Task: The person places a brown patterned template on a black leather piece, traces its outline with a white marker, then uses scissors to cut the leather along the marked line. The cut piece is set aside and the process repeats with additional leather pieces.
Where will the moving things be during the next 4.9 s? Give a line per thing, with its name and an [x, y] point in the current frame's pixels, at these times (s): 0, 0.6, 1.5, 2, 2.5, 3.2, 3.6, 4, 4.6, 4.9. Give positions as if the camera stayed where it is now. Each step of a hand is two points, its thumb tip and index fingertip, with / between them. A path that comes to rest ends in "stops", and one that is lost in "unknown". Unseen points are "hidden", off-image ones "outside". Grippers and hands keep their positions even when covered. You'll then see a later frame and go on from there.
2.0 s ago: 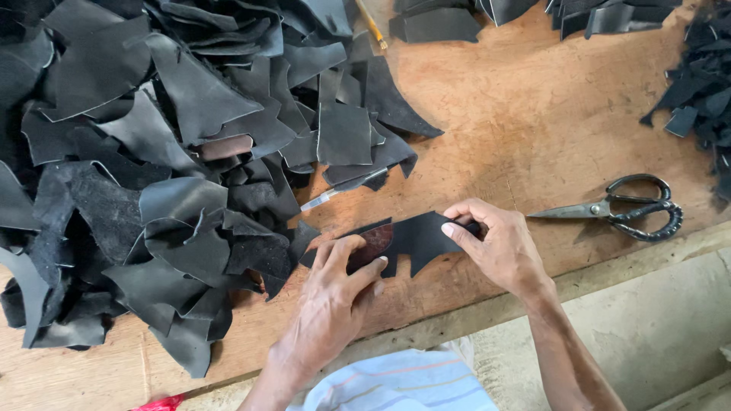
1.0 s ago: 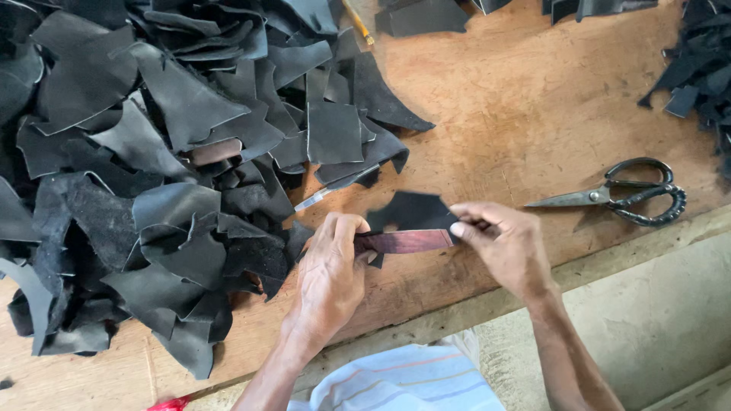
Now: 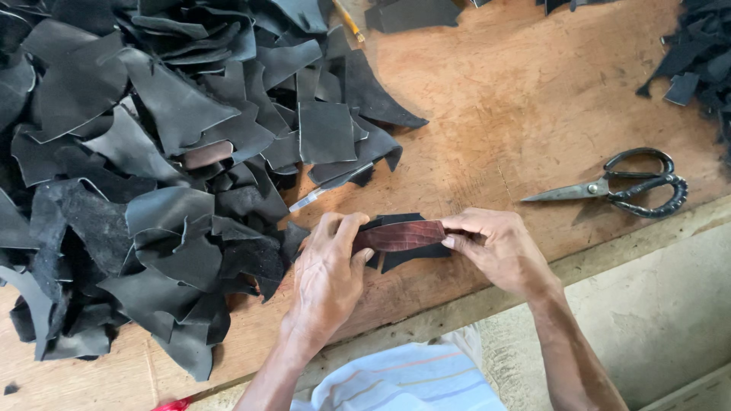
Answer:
left hand: [368, 254]/[365, 218] [367, 257]/[366, 219] [365, 257]/[363, 219] [367, 257]/[365, 218] [358, 259]/[366, 235] [366, 300]/[372, 251] [371, 300]/[376, 248] [373, 291]/[373, 247] [364, 299]/[369, 249] [365, 296]/[369, 248]
right hand: [445, 244]/[435, 224] [452, 235]/[438, 218] [452, 231]/[435, 217] [453, 231]/[442, 215] [453, 231]/[445, 219] [451, 231]/[444, 220] [454, 228]/[447, 217] [454, 226]/[447, 216] [450, 228]/[437, 215] [448, 228]/[437, 215]

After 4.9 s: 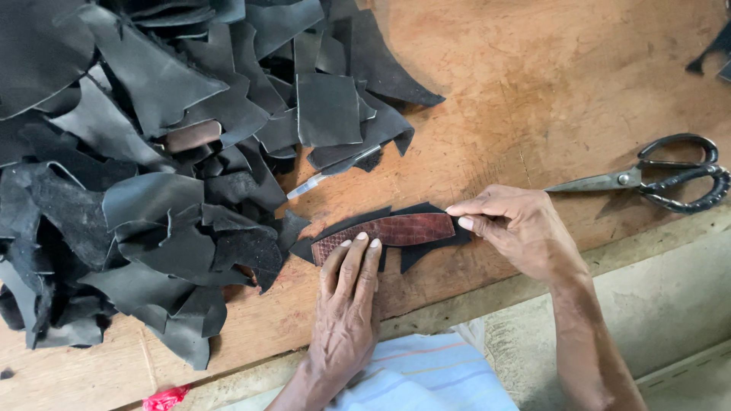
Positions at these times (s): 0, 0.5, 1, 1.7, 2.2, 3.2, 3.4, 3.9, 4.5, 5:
notched black leather piece: [391, 236] [389, 235] [389, 234] [389, 241] [370, 242] [374, 238] stops
brown patterned template: [384, 232] [384, 232] [384, 231] [387, 233] [370, 237] stops
left hand: [369, 292]/[374, 243] [381, 290]/[394, 244] [383, 293]/[400, 244] [354, 271]/[368, 235] [421, 304]/[389, 243] [415, 299]/[390, 245] stops
right hand: [461, 223]/[450, 208] [463, 223]/[459, 207] [465, 221]/[463, 207] [446, 254]/[408, 233] [399, 225]/[385, 218] [409, 251]/[408, 217] [411, 247]/[410, 217] stops

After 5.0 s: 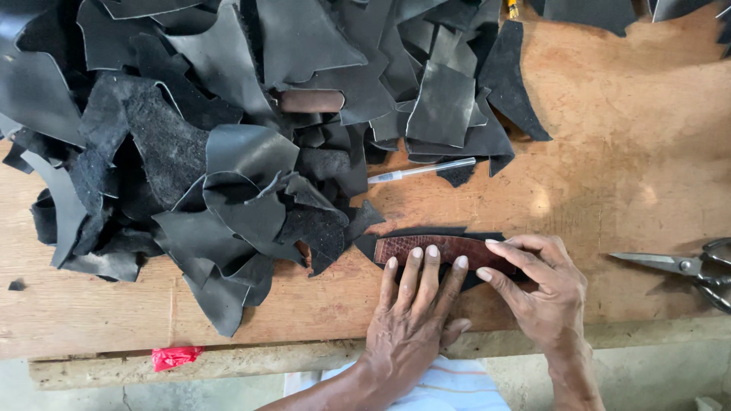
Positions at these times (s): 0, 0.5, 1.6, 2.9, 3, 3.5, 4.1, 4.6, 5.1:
notched black leather piece: [445, 253] [446, 252] [447, 253] [469, 261] stops
brown patterned template: [444, 249] [445, 248] [446, 249] [464, 254] [463, 253] [465, 254] stops
left hand: [468, 323]/[462, 265] [468, 324]/[461, 265] [466, 320]/[463, 264] [432, 300]/[476, 260] [427, 297]/[471, 261] [426, 312]/[473, 260] [421, 312]/[469, 265] [431, 308]/[473, 263] [440, 303]/[466, 265]
right hand: [480, 271]/[494, 241] [480, 271]/[494, 241] [482, 271]/[494, 240] [494, 277]/[505, 247] [495, 277]/[506, 248] [555, 283]/[567, 255] [523, 284]/[538, 256] [523, 293]/[543, 252] [530, 288]/[543, 258]

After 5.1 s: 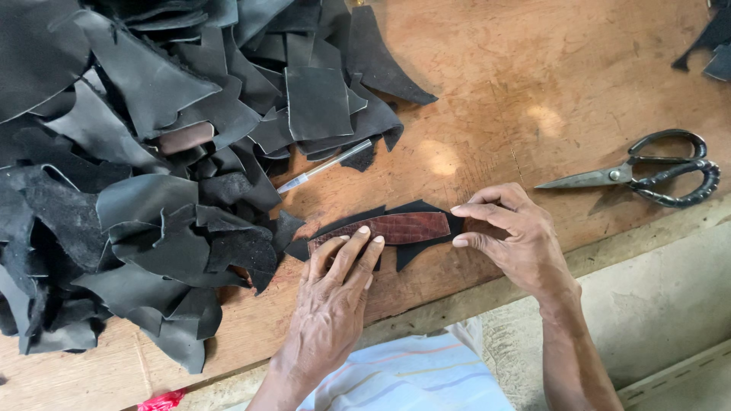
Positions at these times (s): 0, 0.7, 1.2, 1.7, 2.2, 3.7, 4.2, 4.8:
notched black leather piece: [386, 234] [384, 234] [378, 237] [377, 237] [372, 239] [374, 241] [406, 226] [414, 223]
brown patterned template: [380, 229] [380, 230] [373, 232] [372, 231] [370, 232] [372, 240] [420, 229] [424, 223]
white marker pen: [323, 167] [323, 167] [323, 167] [323, 167] [323, 167] [388, 149] [328, 222] [327, 235]
left hand: [366, 283]/[377, 240] [357, 299]/[374, 242] [345, 297]/[355, 247] [350, 295]/[357, 248] [360, 291]/[367, 242] [401, 290]/[377, 246] [402, 301]/[396, 259] [404, 302]/[403, 259]
right hand: [454, 243]/[454, 211] [437, 246]/[437, 215] [417, 243]/[415, 216] [417, 241]/[410, 209] [414, 241]/[408, 211] [360, 217]/[352, 204] [287, 278]/[289, 261] [288, 280]/[285, 267]

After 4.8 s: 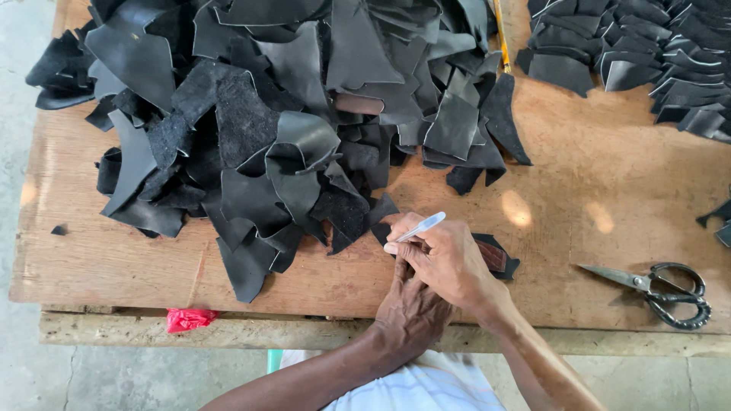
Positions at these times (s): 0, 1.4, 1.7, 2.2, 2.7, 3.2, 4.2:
notched black leather piece: [480, 251] [414, 247] [413, 246] [443, 247] [441, 247] [413, 244] [424, 244]
brown patterned template: [489, 255] [398, 241] [399, 240] [442, 244] [442, 244] [409, 244] [416, 244]
white marker pen: [417, 229] [443, 209] [442, 214] [500, 224] [504, 227] [443, 218] [452, 219]
left hand: [444, 314]/[458, 277] [459, 300]/[454, 262] [458, 299]/[459, 258] [460, 292]/[460, 249] [461, 292]/[461, 249] [456, 300]/[455, 264] [462, 295]/[461, 253]
right hand: [390, 248]/[392, 237] [403, 226]/[402, 220] [410, 229]/[409, 221] [464, 235]/[460, 226] [470, 235]/[468, 226] [415, 229]/[410, 219] [433, 230]/[429, 219]

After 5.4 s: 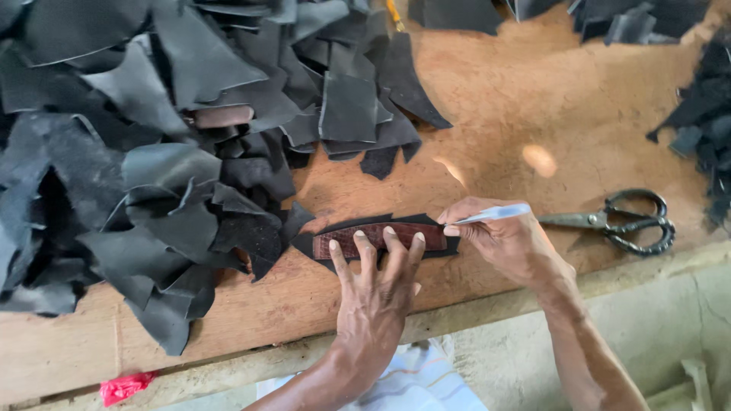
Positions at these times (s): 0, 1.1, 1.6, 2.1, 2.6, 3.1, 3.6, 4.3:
notched black leather piece: [382, 240] [383, 240] [403, 238] [423, 249] [404, 252] [395, 262] [403, 257] [388, 261]
brown patterned template: [379, 237] [381, 237] [398, 237] [430, 242] [414, 241] stops
white marker pen: [487, 215] [496, 229] [496, 224] [498, 229] [464, 268] [449, 277] [495, 268] [451, 263]
left hand: [416, 288]/[418, 236] [418, 289]/[418, 234] [394, 273]/[421, 233] [391, 261]/[426, 236] [380, 255]/[418, 239] [381, 252]/[397, 251] [378, 247]/[393, 246] [378, 250]/[391, 249]
right hand: [449, 226]/[443, 218] [453, 234]/[451, 223] [458, 241]/[461, 229] [461, 248]/[464, 237] [421, 265]/[425, 256] [405, 269]/[408, 260] [447, 263]/[446, 257] [400, 258]/[399, 249]

